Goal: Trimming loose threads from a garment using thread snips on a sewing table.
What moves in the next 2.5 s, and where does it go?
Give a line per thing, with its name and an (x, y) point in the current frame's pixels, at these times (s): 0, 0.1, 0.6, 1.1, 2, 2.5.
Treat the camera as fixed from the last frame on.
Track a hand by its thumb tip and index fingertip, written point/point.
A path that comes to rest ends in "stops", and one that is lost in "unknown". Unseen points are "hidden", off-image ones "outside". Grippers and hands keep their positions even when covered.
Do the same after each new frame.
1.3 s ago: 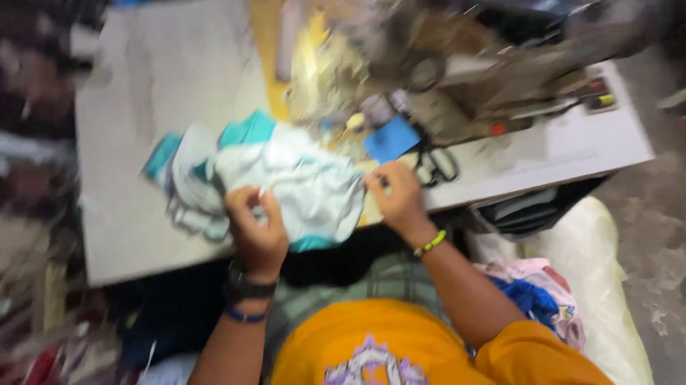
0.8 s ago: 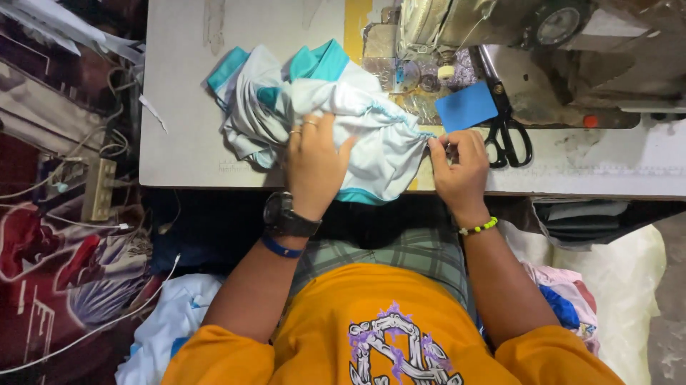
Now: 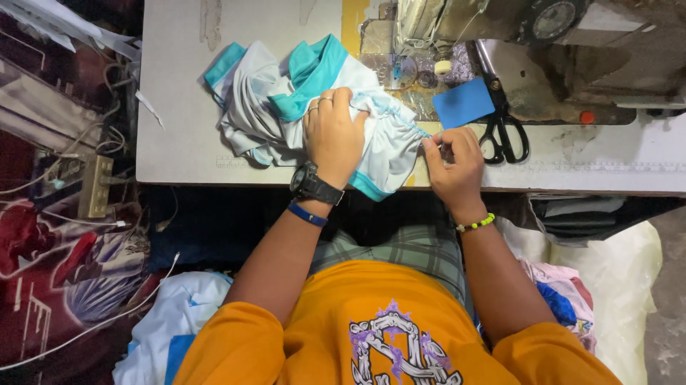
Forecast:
white and teal shirt: (313, 115) (313, 114) (314, 113) (313, 112) (330, 116) (323, 127)
left hand: (364, 116)/(350, 101) (352, 107)/(353, 107) (390, 128)/(403, 115) (363, 95)/(362, 86) (342, 166)/(358, 162) (359, 185)/(359, 175)
right hand: (425, 138)/(436, 147) (426, 138)/(438, 148) (424, 140)/(440, 149) (425, 138)/(440, 147) (446, 131)/(453, 149) (441, 140)/(453, 157)

